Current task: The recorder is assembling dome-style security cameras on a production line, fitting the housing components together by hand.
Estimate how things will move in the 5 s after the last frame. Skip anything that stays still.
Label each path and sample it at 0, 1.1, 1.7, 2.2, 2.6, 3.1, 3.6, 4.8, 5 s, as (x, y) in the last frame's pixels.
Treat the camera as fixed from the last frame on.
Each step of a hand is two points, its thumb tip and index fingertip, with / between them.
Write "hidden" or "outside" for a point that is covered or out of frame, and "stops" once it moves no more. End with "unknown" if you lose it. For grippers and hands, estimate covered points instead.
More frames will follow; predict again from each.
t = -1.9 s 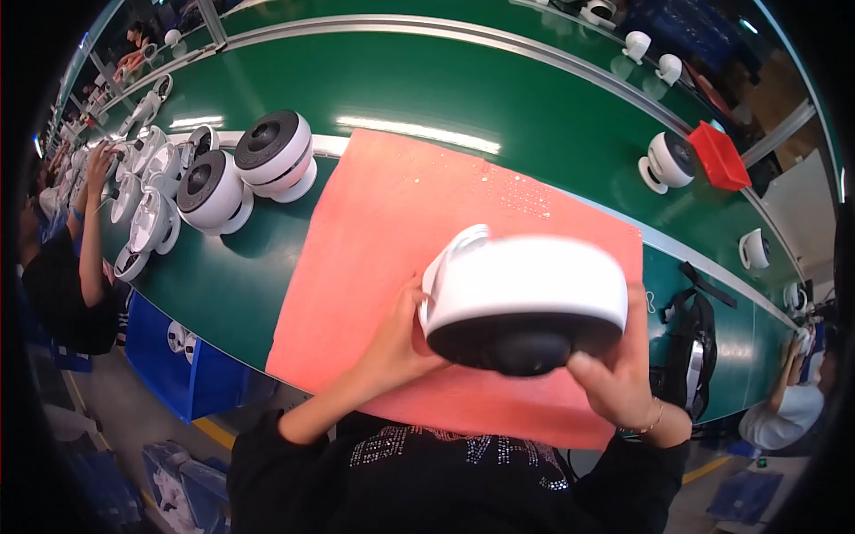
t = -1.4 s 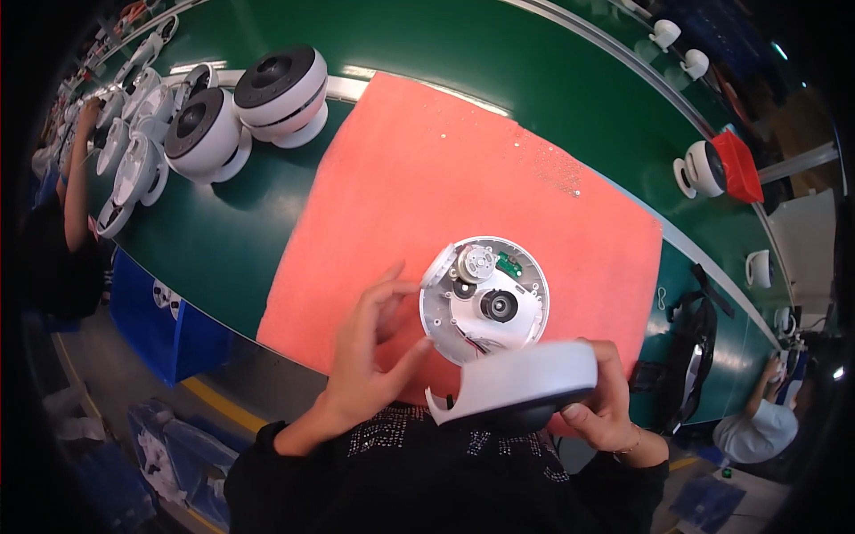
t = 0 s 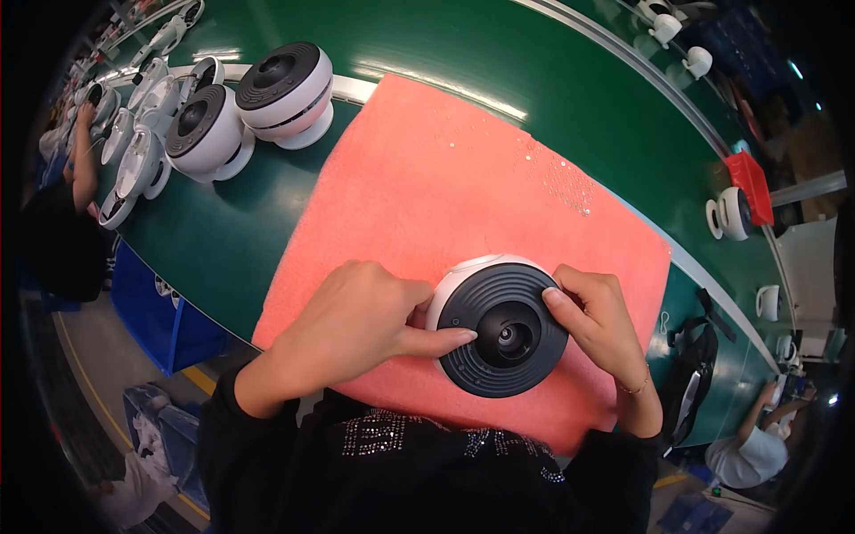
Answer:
white dome camera with black face: (500, 326) (497, 322) (510, 175) (510, 53) (524, 58) (529, 76) (628, 120) (690, 147) (690, 147)
left hand: (454, 341)/(407, 322) (451, 330)/(411, 300) (466, 263)/(454, 96) (441, 84)/(462, 40) (469, 48)/(495, 47) (501, 68)/(504, 80) (450, 113)/(353, 47) (270, 195)/(229, 182) (273, 196)/(234, 182)
right hand: (538, 293)/(558, 308) (523, 304)/(522, 259) (506, 217)/(569, 113) (551, 111)/(615, 43) (519, 93)/(599, 59) (586, 86)/(571, 84) (651, 126)/(635, 120) (735, 231)/(732, 190) (735, 239)/(733, 201)

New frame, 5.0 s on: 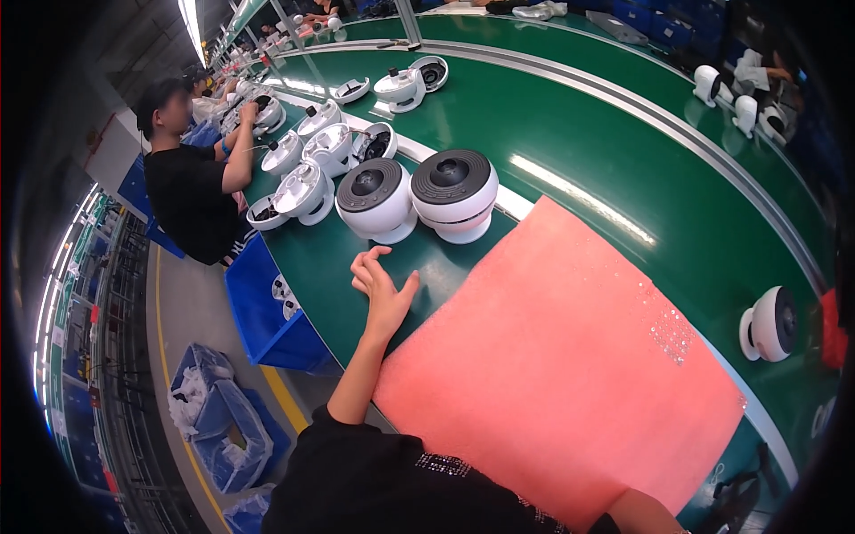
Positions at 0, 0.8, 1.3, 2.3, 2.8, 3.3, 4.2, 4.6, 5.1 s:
white dome camera with black face: (299, 195) (299, 195) (299, 195) (299, 195) (287, 195) (326, 275) (579, 426) (552, 449) (566, 405)
left hand: (416, 278)/(385, 252) (415, 277)/(391, 251) (421, 277)/(400, 249) (399, 256)/(377, 238) (291, 207)/(292, 201) (384, 258)/(338, 226) (523, 468)/(532, 398) (502, 433)/(527, 374) (526, 401)/(521, 331)
right hand: (784, 409)/(795, 370) (786, 414)/(803, 366) (785, 438)/(809, 385) unknown

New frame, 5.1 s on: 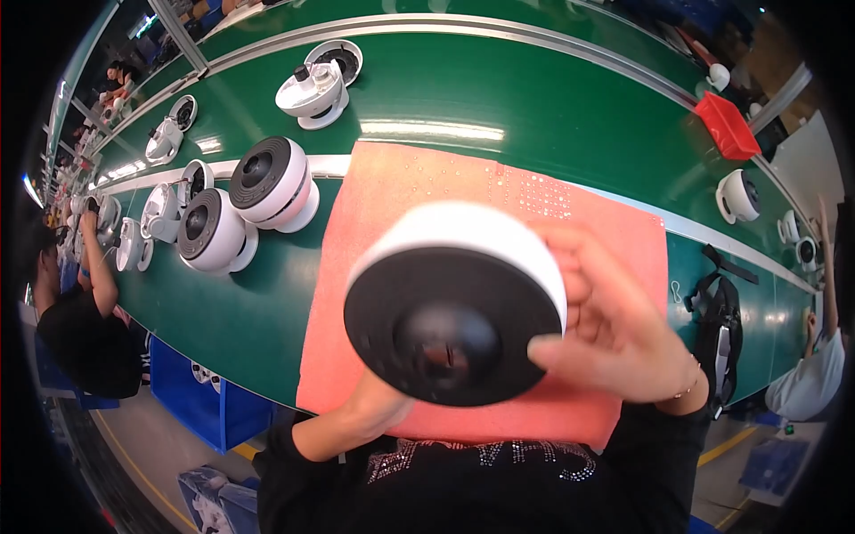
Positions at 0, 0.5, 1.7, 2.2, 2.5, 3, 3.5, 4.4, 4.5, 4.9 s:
white dome camera with black face: (454, 304) (493, 345) (489, 336) (484, 336) (424, 308) (221, 326) (185, 285) (164, 281) stops
white dome camera with black face: (318, 87) (318, 87) (318, 87) (318, 87) (318, 87) (318, 87) (318, 87) (425, 114) (408, 214) (452, 344)
left hand: (435, 325)/(393, 267) (427, 382)/(415, 318) (445, 355)/(408, 339) (441, 354)/(415, 339) (354, 331)/(382, 306) (191, 378)/(195, 336) (158, 314)/(162, 290) (277, 333)/(342, 312) (325, 318)/(396, 305) (361, 385)/(410, 341)
right hand: (536, 370)/(513, 240) (546, 411)/(559, 359) (527, 327)/(542, 326) (550, 314)/(546, 280) (495, 329)/(481, 276) (242, 323)/(249, 287) (469, 125)/(480, 117) (571, 133)/(539, 86) (574, 176)/(530, 125) (565, 284)/(534, 248)

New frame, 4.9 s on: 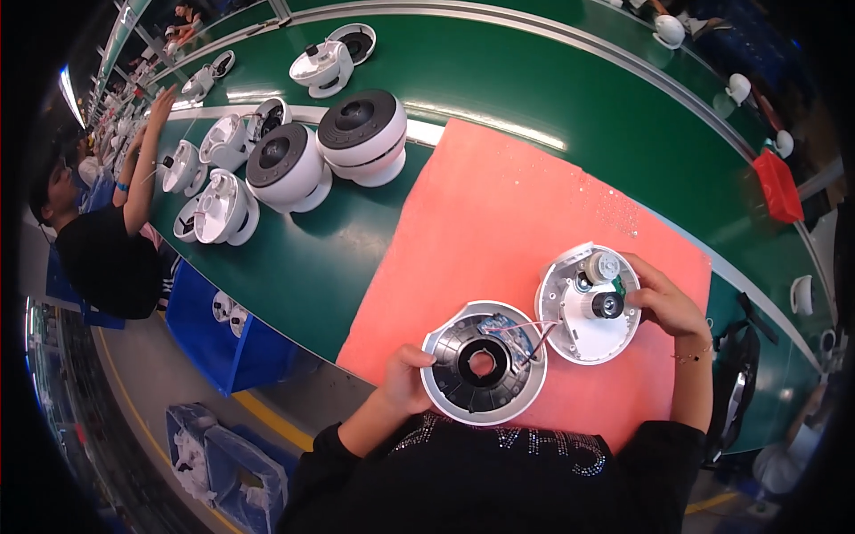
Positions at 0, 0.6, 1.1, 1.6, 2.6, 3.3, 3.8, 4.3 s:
white dome camera with black face: (541, 328) (591, 340) (606, 307) (600, 311) (597, 313) (595, 159) (586, 114) (659, 156)
white dome camera with black face: (330, 61) (330, 61) (330, 61) (330, 61) (330, 61) (330, 61) (330, 61) (447, 76)
left hand: (427, 356)/(476, 323) (480, 384)/(509, 326) (519, 339)/(524, 316) (561, 330)/(513, 317) (570, 320)/(552, 297) (527, 189)/(529, 127) (511, 100)/(528, 99) (438, 82)/(425, 77)
right hand: (631, 299)/(608, 261) (592, 439)/(581, 413) (628, 317)/(622, 287) (619, 283)/(627, 293) (605, 300)/(595, 277) (625, 233)/(640, 122) (588, 170)/(658, 116) (670, 162)/(663, 169)

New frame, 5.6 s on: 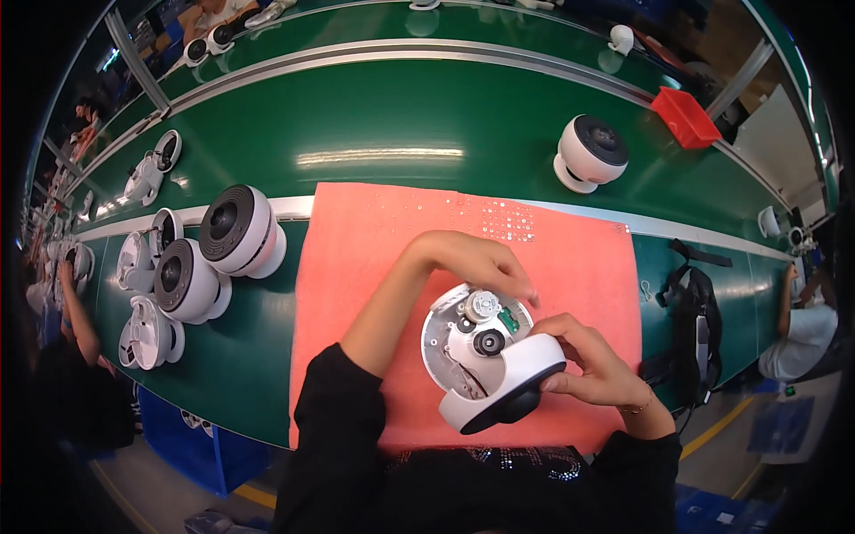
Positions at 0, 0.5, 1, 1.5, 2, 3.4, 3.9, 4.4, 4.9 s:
white dome camera with black face: (489, 358) (500, 346) (497, 337) (494, 342) (500, 338) (541, 285) (493, 129) (510, 128) (515, 112)
left hand: (527, 309)/(510, 322) (457, 417)/(465, 393) (468, 377)/(439, 332) (452, 365)/(406, 368) (459, 361)/(408, 363) (450, 308)/(409, 211) (326, 204)/(348, 157) (382, 150)/(423, 139) (423, 182)/(392, 143)
right hand: (536, 392)/(529, 336) (538, 338)/(525, 305) (513, 317)/(523, 307) (501, 309)/(535, 312) (499, 383)/(469, 334) (465, 271)/(486, 200) (436, 244)/(472, 112) (421, 195)/(488, 143) (463, 166)/(477, 125)

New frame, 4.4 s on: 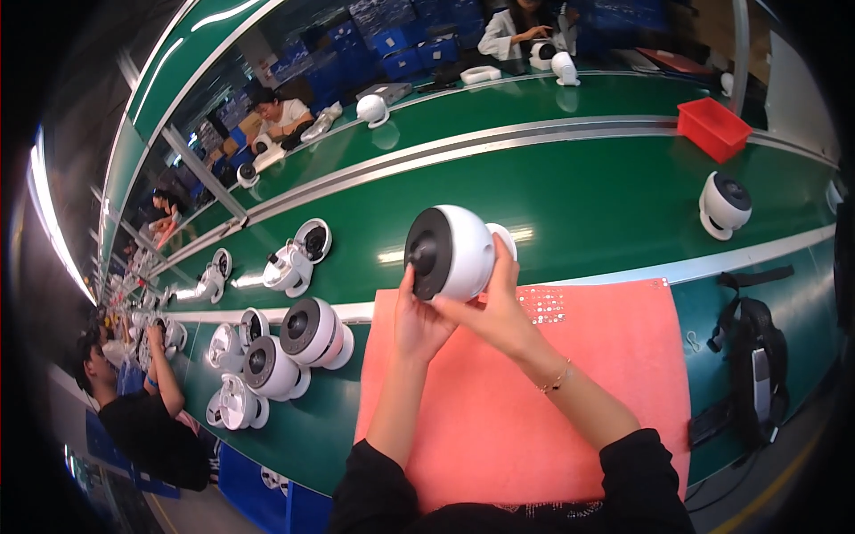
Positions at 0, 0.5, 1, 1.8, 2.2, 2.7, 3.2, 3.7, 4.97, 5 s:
white dome camera with black face: (452, 254) (399, 263) (355, 271) (278, 307) (549, 225) stops
white dome camera with black face: (295, 260) (295, 260) (295, 260) (295, 260) (333, 251) (347, 236) (450, 274) (454, 453) (452, 443) (452, 443)
left hand: (405, 267)/(443, 249) (438, 290)/(416, 258) (377, 279)/(423, 250) (441, 294)/(398, 254) (354, 246)/(328, 274) (324, 257)/(325, 258) (387, 228)/(413, 230) (525, 419)/(533, 428) (459, 466)/(436, 439) (459, 465)/(435, 440)
right hand: (437, 302)/(498, 240) (459, 275)/(481, 228) (441, 361)/(485, 242) (459, 273)/(488, 220) (584, 212)/(593, 216) (524, 254)/(536, 240) (574, 303)/(565, 294) (547, 483)/(535, 428) (516, 439)/(550, 440) (517, 438)/(552, 440)

